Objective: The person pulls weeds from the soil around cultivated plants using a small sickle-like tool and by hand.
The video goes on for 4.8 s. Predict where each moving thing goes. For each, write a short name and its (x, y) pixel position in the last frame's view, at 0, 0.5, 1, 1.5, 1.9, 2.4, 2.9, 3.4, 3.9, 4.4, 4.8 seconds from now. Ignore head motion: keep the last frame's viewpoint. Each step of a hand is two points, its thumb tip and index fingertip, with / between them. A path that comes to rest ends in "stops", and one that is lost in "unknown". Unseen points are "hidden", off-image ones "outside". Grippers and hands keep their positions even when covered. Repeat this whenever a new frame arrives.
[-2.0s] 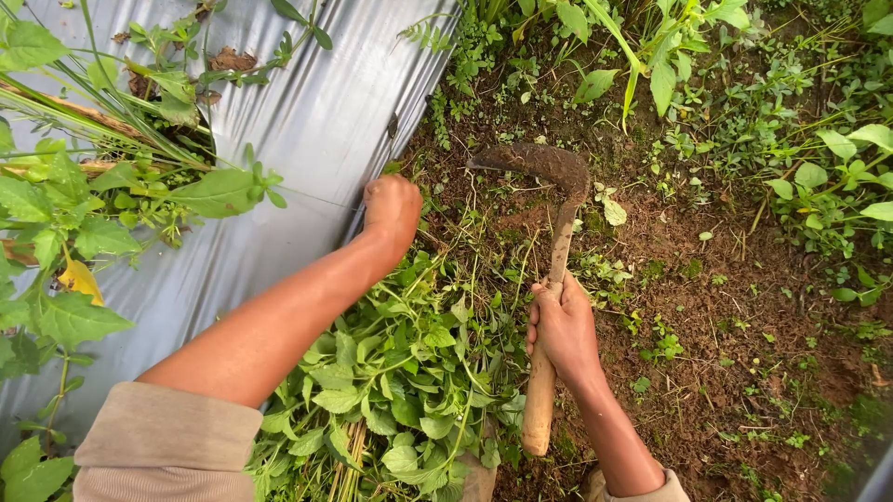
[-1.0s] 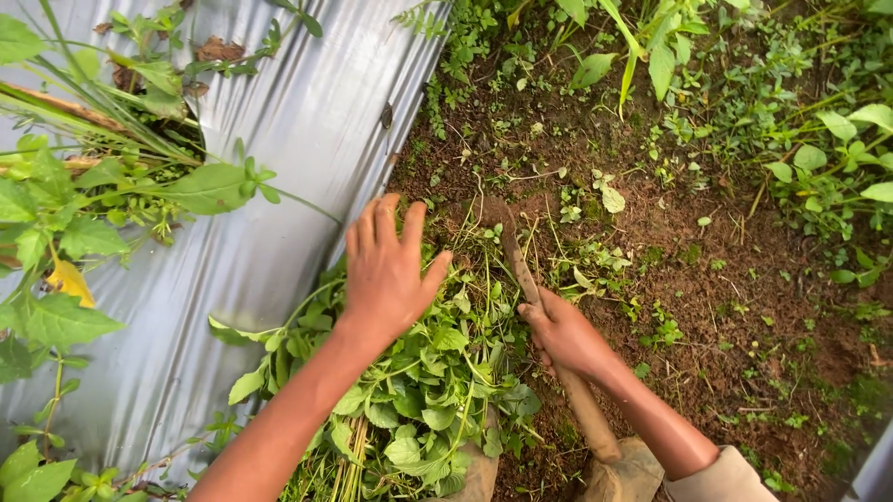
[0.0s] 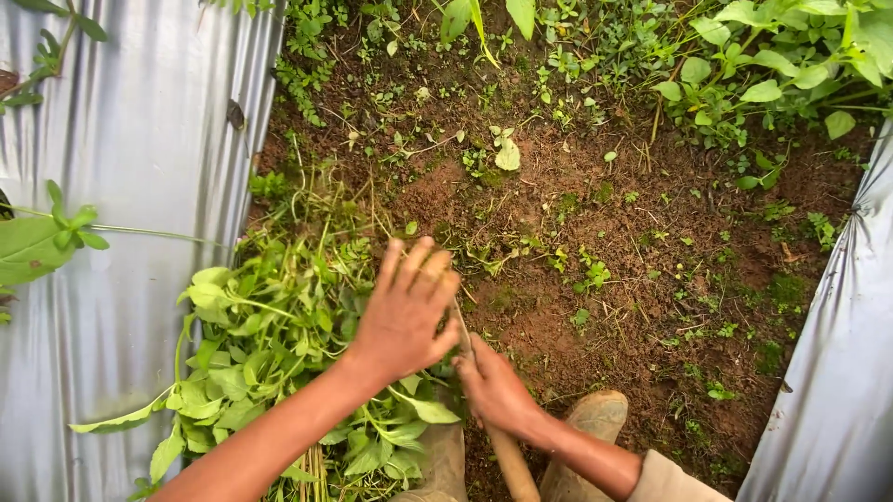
sickle with wooden handle: (470, 356) (603, 185) (518, 251) (499, 269) (565, 272) outside (873, 279) outside outside outside (800, 206)
pile of leafy weeds: (290, 356) (290, 356) (290, 356) (279, 363) (300, 331) (427, 247) hidden hidden hidden hidden hidden
long leafy weed stalk: hidden hidden hidden hidden hidden outside outside outside outside outside (593, 7)
left hand: (460, 323)/(456, 270) (465, 353)/(459, 285) (448, 391)/(457, 359) (357, 285)/(360, 286) (398, 297)/(395, 271) (683, 263)/(671, 235) outside outside (845, 100)/(872, 50) (721, 87)/(685, 74) (695, 110)/(666, 102)
right hand: (460, 362)/(449, 337) (575, 216)/(573, 223) (518, 289)/(516, 298) (493, 288)/(483, 292) (592, 321)/(573, 291) (876, 258)/(869, 259) (860, 270)/(839, 258) (884, 341)/(886, 346) outside (879, 205)/(869, 200) (762, 216)/(751, 220)

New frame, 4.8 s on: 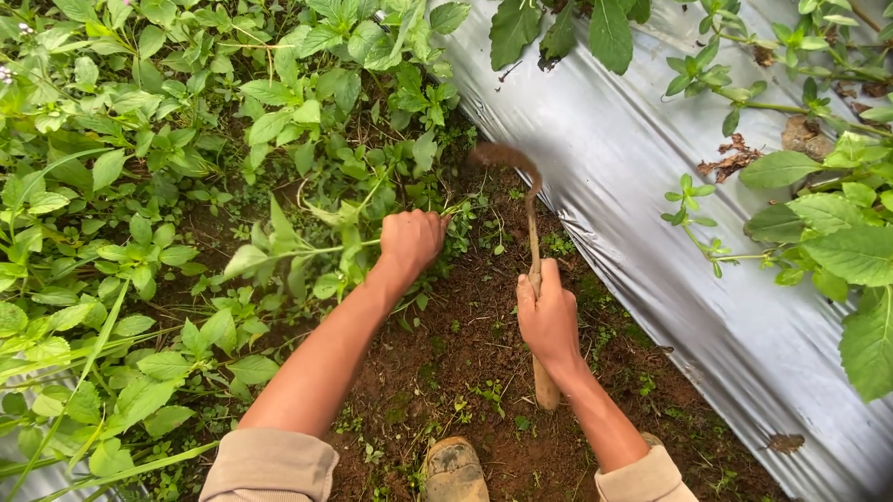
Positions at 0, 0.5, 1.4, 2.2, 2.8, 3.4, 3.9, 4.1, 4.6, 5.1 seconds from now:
sickle with wooden handle: (534, 251) (553, 247) (548, 258) (551, 256) (527, 276) (565, 251) (556, 235) (550, 252) (552, 273) (583, 254)
long leafy weed stalk: (321, 248) (327, 267) (327, 280) (322, 280) (298, 306) (282, 262) stops
left hand: (438, 227)/(421, 235) (445, 232)/(426, 247) (442, 232)/(424, 248) (435, 236)/(422, 259) (402, 262)/(391, 293) (477, 224)/(453, 191) (476, 209)/(472, 212) (452, 214)/(451, 223) (383, 239)/(369, 231) (512, 220)/(477, 187)
right hand: (522, 281)/(522, 287) (532, 282)/(530, 288) (525, 291)/(525, 295) (534, 293)/(531, 298) (518, 306)/(517, 312) (550, 287)/(545, 295) (540, 268)/(538, 275) (541, 278)/(538, 285) (542, 300)/(541, 305) (563, 288)/(562, 291)

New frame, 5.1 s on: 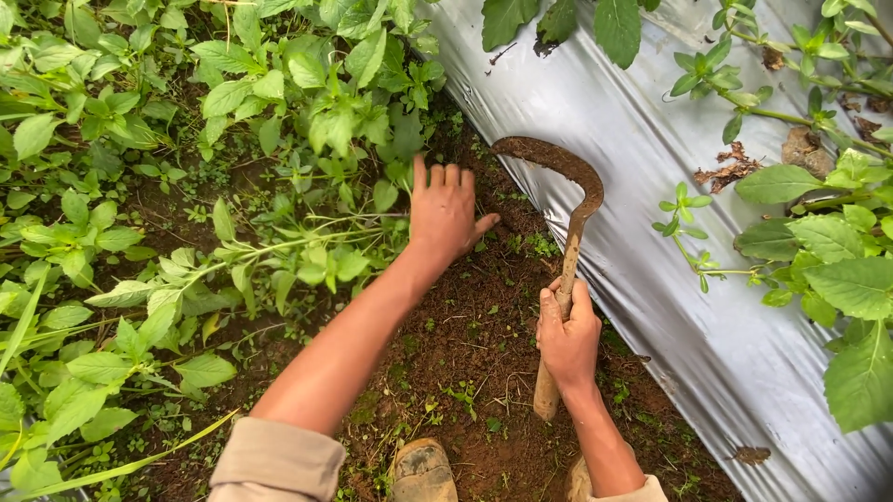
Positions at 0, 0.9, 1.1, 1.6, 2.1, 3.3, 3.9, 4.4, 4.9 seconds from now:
sickle with wooden handle: (571, 258) (540, 284) (539, 252) (515, 238) (518, 252) (491, 253) (484, 249) (484, 262) (453, 243)
left hand: (499, 217)/(463, 178) (437, 200)/(433, 184) (416, 182)/(416, 172) (422, 206)/(407, 188) (409, 195)/(397, 187) (405, 209)/(386, 212) (393, 247)/(380, 262) (386, 207)/(374, 171) (358, 213)/(352, 216)
right hand: (548, 293)/(547, 296) (528, 315)/(529, 315) (523, 289)/(520, 286) (497, 276)/(492, 275) (500, 289)/(495, 286) (474, 286)/(468, 284) (464, 280)/(460, 278) (471, 295)/(463, 294) (440, 268)/(434, 268)

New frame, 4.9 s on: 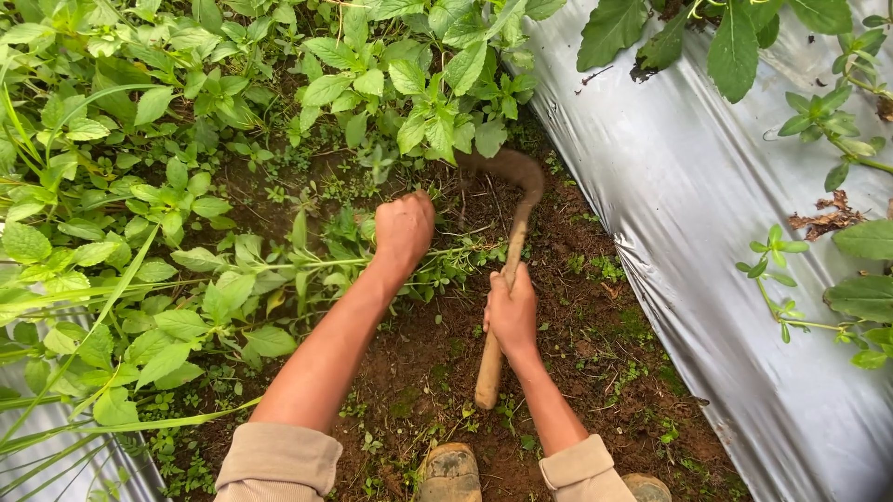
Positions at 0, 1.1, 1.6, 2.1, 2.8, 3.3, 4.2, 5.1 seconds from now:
sickle with wooden handle: (513, 254) (509, 271) (513, 282) (494, 316) (501, 300) (517, 290) (537, 295) (480, 342)
long leafy weed stalk: (310, 265) (322, 283) (321, 310) (318, 281) (326, 325) (335, 342) (362, 348) (368, 350)
left hand: (420, 212)/(413, 215) (431, 241)/(418, 252) (436, 273)/(413, 281) (452, 251)/(436, 199) (439, 302)/(400, 289) (423, 306)/(414, 308) (444, 310)/(435, 320) (443, 312)/(436, 323)
right hand: (498, 277)/(491, 276) (500, 299)/(494, 299) (505, 312)/(499, 310) (490, 346)/(487, 331) (498, 330)/(492, 327) (506, 321)/(499, 320) (508, 326)/(501, 325) (471, 362)/(466, 366)

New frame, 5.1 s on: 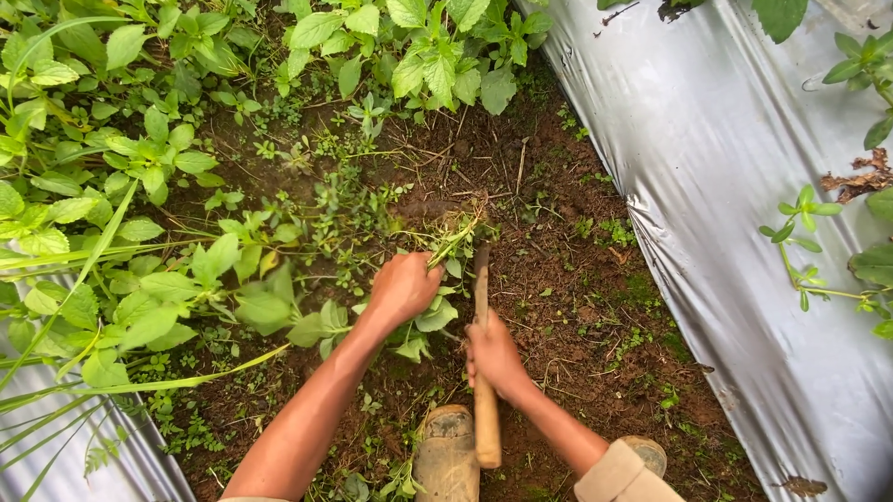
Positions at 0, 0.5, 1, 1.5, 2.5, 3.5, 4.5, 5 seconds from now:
sickle with wooden handle: (481, 307) (498, 284) (526, 258) (513, 271) (492, 228) (454, 285) (485, 274) (502, 262)
long leafy weed stalk: (366, 314) (354, 323) (332, 345) (304, 375) (242, 391) stops
left hand: (444, 277)/(437, 288) (432, 283)/(428, 283) (404, 312)/(404, 322) (379, 346)/(377, 350) (379, 296)/(354, 257) (379, 272)/(351, 238) (398, 316)/(398, 312) (425, 319)/(378, 279)
right hand: (472, 328)/(466, 331) (488, 314)/(481, 317) (506, 293)/(500, 294) (504, 304)/(498, 309) (470, 255)/(464, 259) (459, 309)/(457, 305) (490, 310)/(483, 307) (496, 299)/(490, 292)

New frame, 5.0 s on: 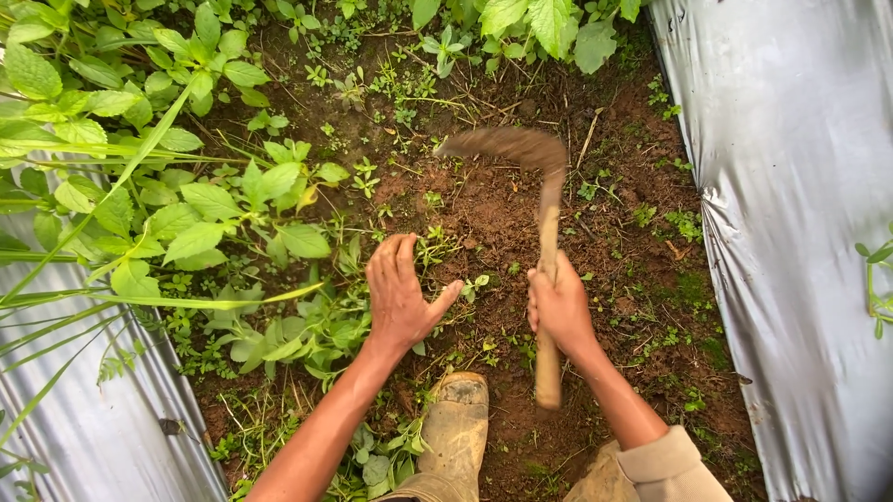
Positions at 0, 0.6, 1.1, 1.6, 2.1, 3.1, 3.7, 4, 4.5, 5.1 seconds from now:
sickle with wooden handle: (548, 237) (557, 259) (539, 264) (490, 301) (539, 254) (485, 121) (512, 107) (488, 154) (477, 167) (481, 121)
long leafy weed stalk: (310, 329) (310, 329) (308, 311) (280, 323) (228, 349) (236, 361) stops
left hand: (458, 283)/(416, 234) (470, 306)/(459, 256) (416, 260)/(422, 247) (396, 278)/(381, 243) (377, 296)/(376, 260) (468, 177)/(464, 125) (409, 108)/(391, 106) (399, 122)/(401, 113) (394, 120)/(383, 109) (366, 134)/(358, 126)
right hand: (536, 275)/(529, 266) (551, 293)/(540, 291) (528, 303)/(517, 302) (506, 344)/(499, 322) (551, 290)/(540, 270) (471, 153)/(472, 152) (497, 148)/(495, 142) (482, 190)/(475, 184) (473, 206)/(467, 203) (471, 161)/(466, 157)

